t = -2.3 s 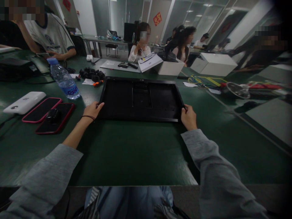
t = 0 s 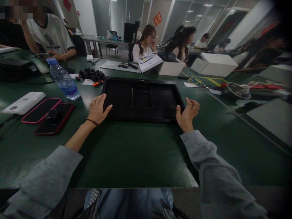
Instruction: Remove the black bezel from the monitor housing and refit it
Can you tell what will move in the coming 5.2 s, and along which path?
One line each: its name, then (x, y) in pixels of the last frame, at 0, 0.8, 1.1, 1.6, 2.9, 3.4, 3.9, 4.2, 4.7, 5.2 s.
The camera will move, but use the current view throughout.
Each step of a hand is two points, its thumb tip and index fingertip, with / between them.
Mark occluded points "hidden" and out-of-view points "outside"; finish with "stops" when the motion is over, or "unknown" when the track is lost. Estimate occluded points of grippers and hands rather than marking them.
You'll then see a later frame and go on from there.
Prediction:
black monitor bezel frame: (141, 99) (141, 99) (141, 99) (140, 100) (215, 101) (207, 92) (196, 81) (187, 73) (156, 80) (146, 85)
black monitor rear housing: (141, 100) (141, 100) (141, 100) (139, 101) (215, 103) stops
left hand: (111, 105)/(106, 94) (112, 107)/(112, 107) (105, 100)/(101, 108) (104, 100)/(102, 109) (106, 103)/(103, 111) (108, 104)/(104, 112) (108, 104)/(104, 113) (104, 101)/(104, 102) (107, 104)/(101, 95) (101, 98)/(99, 100)
right hand: (178, 107)/(186, 98) (180, 108)/(184, 101) (179, 109)/(182, 104) (175, 108)/(179, 102) (223, 125)/(244, 123) unknown

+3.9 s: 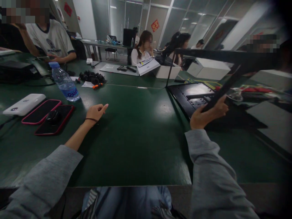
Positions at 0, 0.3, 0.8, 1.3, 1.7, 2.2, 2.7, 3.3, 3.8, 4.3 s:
black monitor bezel frame: (189, 84) (182, 77) (153, 83) (144, 88) (138, 98) (141, 90) (138, 105) (138, 107) (138, 107) (141, 105)
left hand: (107, 105)/(103, 114) (104, 102)/(103, 104) (106, 105)/(100, 97) (100, 100)/(99, 102) (100, 102)/(99, 104) (98, 99)/(98, 98) (101, 107)/(101, 108) (101, 109)/(101, 108) (102, 109)/(101, 106) (112, 113)/(111, 108)

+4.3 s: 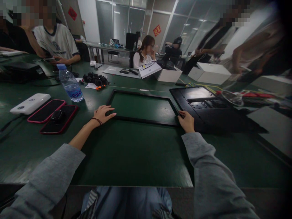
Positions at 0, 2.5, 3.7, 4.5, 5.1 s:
black monitor bezel frame: (143, 107) (148, 92) (147, 100) stops
black monitor rear housing: (210, 109) (145, 102) stops
left hand: (114, 114)/(113, 109) (116, 110)/(113, 107) (121, 117)/(118, 114) (108, 107)/(106, 102) (109, 109)/(109, 105)
right hand: (178, 116)/(179, 112) (183, 111)/(184, 109) (184, 113)/(184, 109) (182, 117)/(182, 111) (181, 115)/(183, 111)

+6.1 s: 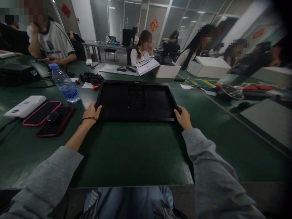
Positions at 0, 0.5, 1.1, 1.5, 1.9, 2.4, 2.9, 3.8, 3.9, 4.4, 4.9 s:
left hand: (100, 106)/(96, 105) (100, 105)/(95, 101) (105, 104)/(95, 93) (112, 108)/(105, 94) (113, 109)/(107, 97) (112, 109)/(111, 101) (111, 110)/(108, 99) (108, 107)/(107, 100) (104, 105)/(100, 96) (97, 106)/(95, 101) (95, 105)/(94, 105)
right hand: (174, 109)/(175, 106) (175, 110)/(176, 107) (173, 107)/(188, 97) (161, 109)/(172, 95) (157, 111)/(164, 98) (158, 111)/(164, 98) (158, 110)/(165, 98) (172, 107)/(179, 100) (174, 109)/(182, 102) (171, 110)/(172, 105) (173, 108)/(174, 100)

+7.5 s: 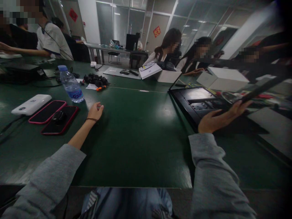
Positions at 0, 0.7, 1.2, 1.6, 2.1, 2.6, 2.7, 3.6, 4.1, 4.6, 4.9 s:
black monitor bezel frame: hidden (157, 84) (149, 88) (139, 103) (138, 109) stops
left hand: (102, 106)/(100, 103) (103, 102)/(95, 97) (104, 103)/(100, 97) (102, 106)/(104, 104) (105, 111)/(105, 105) (102, 113)/(108, 109) stops

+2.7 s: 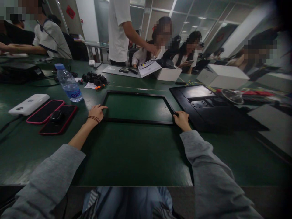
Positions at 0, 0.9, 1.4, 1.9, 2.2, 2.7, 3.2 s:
black monitor bezel frame: (138, 107) (138, 107) (138, 107) (138, 107) (138, 108) (139, 104) (141, 95)
left hand: (101, 112)/(107, 108) (101, 112)/(107, 108) (101, 111)/(106, 108) (101, 111)/(106, 108) (101, 111)/(106, 108) (102, 110)/(103, 104) (103, 109)/(104, 104)
right hand: (174, 115)/(174, 113) (174, 115)/(174, 113) (174, 115)/(175, 113) (174, 115)/(174, 112) (174, 115)/(174, 113) (177, 112)/(176, 107) (181, 109)/(182, 103)

